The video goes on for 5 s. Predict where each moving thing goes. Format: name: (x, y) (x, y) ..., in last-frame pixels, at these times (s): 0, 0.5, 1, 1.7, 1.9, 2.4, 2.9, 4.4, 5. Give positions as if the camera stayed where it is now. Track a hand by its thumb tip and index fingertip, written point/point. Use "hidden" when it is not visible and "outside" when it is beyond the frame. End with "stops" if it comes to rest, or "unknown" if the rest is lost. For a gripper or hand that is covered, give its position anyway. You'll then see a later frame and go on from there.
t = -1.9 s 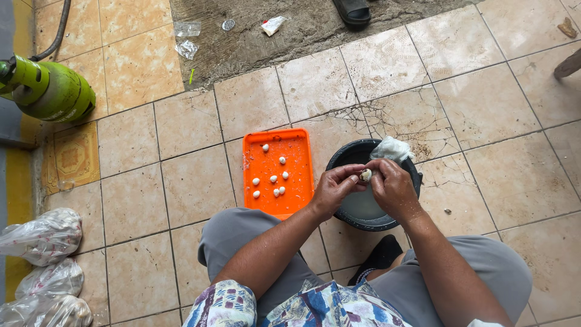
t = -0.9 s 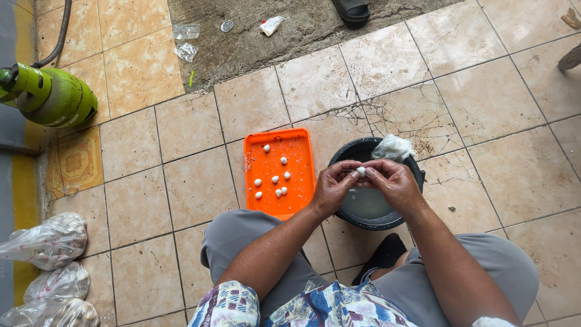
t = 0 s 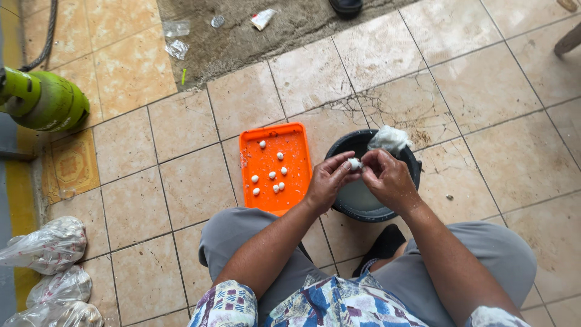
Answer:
left hand: (349, 165)/(354, 154) (357, 181)/(358, 158) (360, 186)/(359, 172) (353, 178)/(350, 164) (354, 178)/(352, 167) (352, 178)/(353, 166) (344, 170)/(345, 161) (351, 173)/(356, 164) (343, 171)/(348, 165)
right hand: (364, 168)/(365, 162) (364, 171)/(364, 165) (365, 170)/(362, 163) (358, 169)/(355, 163) (361, 167)/(359, 161) (365, 165)/(363, 160) (373, 166)/(365, 162) (364, 169)/(360, 164) (351, 175)/(353, 167)

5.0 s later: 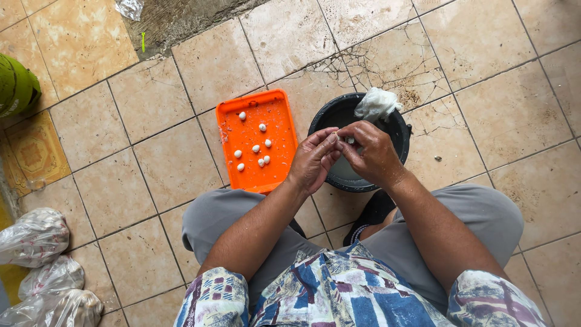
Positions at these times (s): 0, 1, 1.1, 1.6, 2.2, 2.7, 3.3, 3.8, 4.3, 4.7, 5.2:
small quail egg: (339, 138) (339, 139) (338, 138) (340, 140) (342, 137) (290, 148) (248, 158) stops
left hand: (330, 139)/(335, 131) (330, 135)/(341, 127) (330, 137)/(341, 127) (340, 137)/(342, 132) (349, 126)/(349, 124) (270, 102)/(275, 107) (266, 103)/(249, 95) (348, 151)/(345, 147) (356, 160)/(368, 123) (354, 163)/(359, 135) (355, 141)/(356, 128)
right hand: (338, 143)/(340, 134) (358, 126)/(352, 123) (360, 125)/(354, 123) (348, 134)/(345, 129) (354, 127)/(351, 125) (344, 149)/(347, 151) (343, 145)/(344, 138) (339, 140)/(340, 134) (342, 148)/(341, 143) (336, 151)/(333, 146) (330, 162)/(328, 157)

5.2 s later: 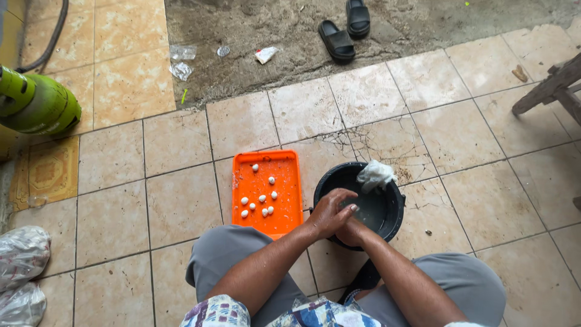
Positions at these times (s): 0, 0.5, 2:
small quail egg: hidden (350, 191) (340, 199)
left hand: (354, 207)/(355, 196) (345, 196)/(347, 187) (337, 197)/(345, 192)
right hand: (327, 226)/(325, 221) (358, 192)/(355, 188) (349, 202)/(349, 198)

